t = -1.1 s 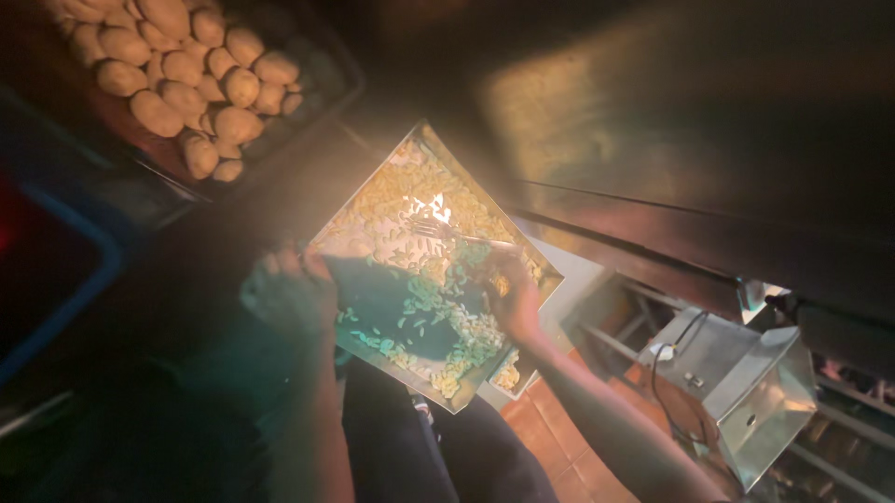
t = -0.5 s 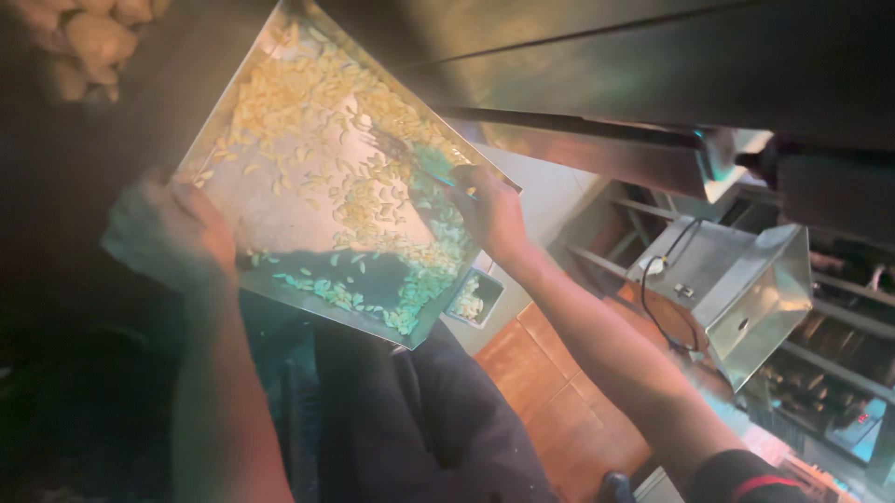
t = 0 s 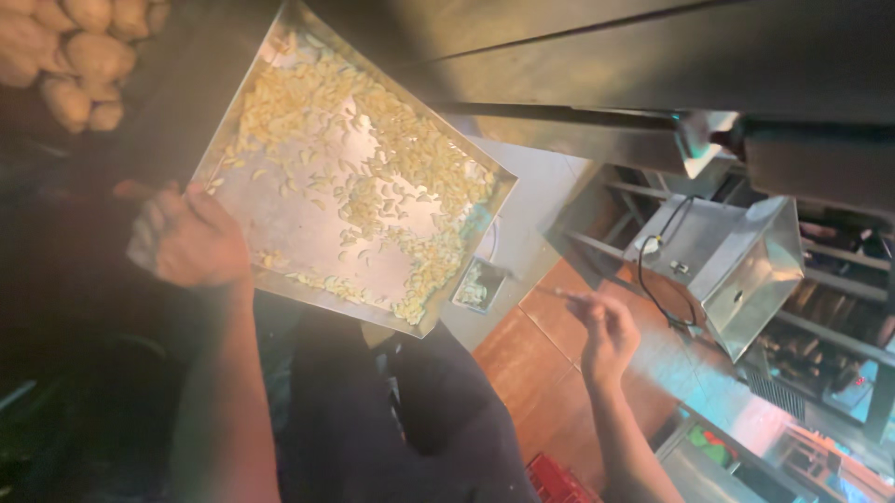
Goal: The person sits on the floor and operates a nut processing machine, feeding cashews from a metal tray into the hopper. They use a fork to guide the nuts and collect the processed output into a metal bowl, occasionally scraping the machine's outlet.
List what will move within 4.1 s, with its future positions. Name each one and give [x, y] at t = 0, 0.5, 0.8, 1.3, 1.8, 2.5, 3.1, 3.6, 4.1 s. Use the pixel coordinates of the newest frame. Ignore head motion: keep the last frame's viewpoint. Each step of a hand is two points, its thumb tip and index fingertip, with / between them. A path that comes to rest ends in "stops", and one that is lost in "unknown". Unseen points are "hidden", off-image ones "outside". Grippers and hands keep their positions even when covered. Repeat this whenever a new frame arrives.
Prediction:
metal fork: [543, 289] [497, 291] [479, 292] [472, 293] [475, 293] [479, 292] [486, 303] [502, 322] [505, 336]
left hand: [196, 198]/[181, 193] [182, 190]/[163, 192] [166, 191]/[147, 184] [165, 191]/[161, 199] [170, 196]/[163, 197] [179, 198]/[170, 194] [202, 182]/[194, 202] [200, 177]/[184, 138] [421, 222]/[412, 187]
right hand: [591, 304]/[586, 297] [513, 310]/[501, 293] [490, 317]/[477, 299] [478, 317]/[463, 303] [481, 308]/[468, 291] [486, 312]/[474, 291] [496, 336]/[493, 301] [518, 328]/[523, 316] [518, 351]/[520, 335]

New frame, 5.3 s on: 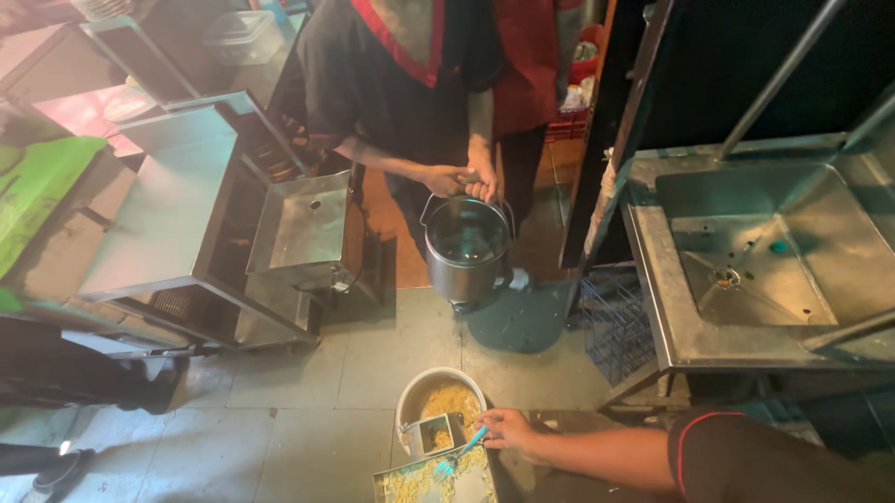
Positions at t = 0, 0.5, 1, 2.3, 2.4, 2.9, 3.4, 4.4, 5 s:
metal fork: [463, 450] [461, 421] [434, 396] [465, 425] [460, 430] [457, 424] [453, 420] [454, 410] [420, 394]
left hand: [414, 476]/[415, 478] outside outside outside outside outside outside outside outside
right hand: [476, 417]/[467, 416] [463, 385]/[454, 388] [426, 380]/[420, 385] [472, 402]/[465, 420] [472, 409]/[464, 430] [465, 403]/[461, 420] [464, 399]/[459, 415] [466, 390]/[464, 403] [405, 366]/[399, 368]

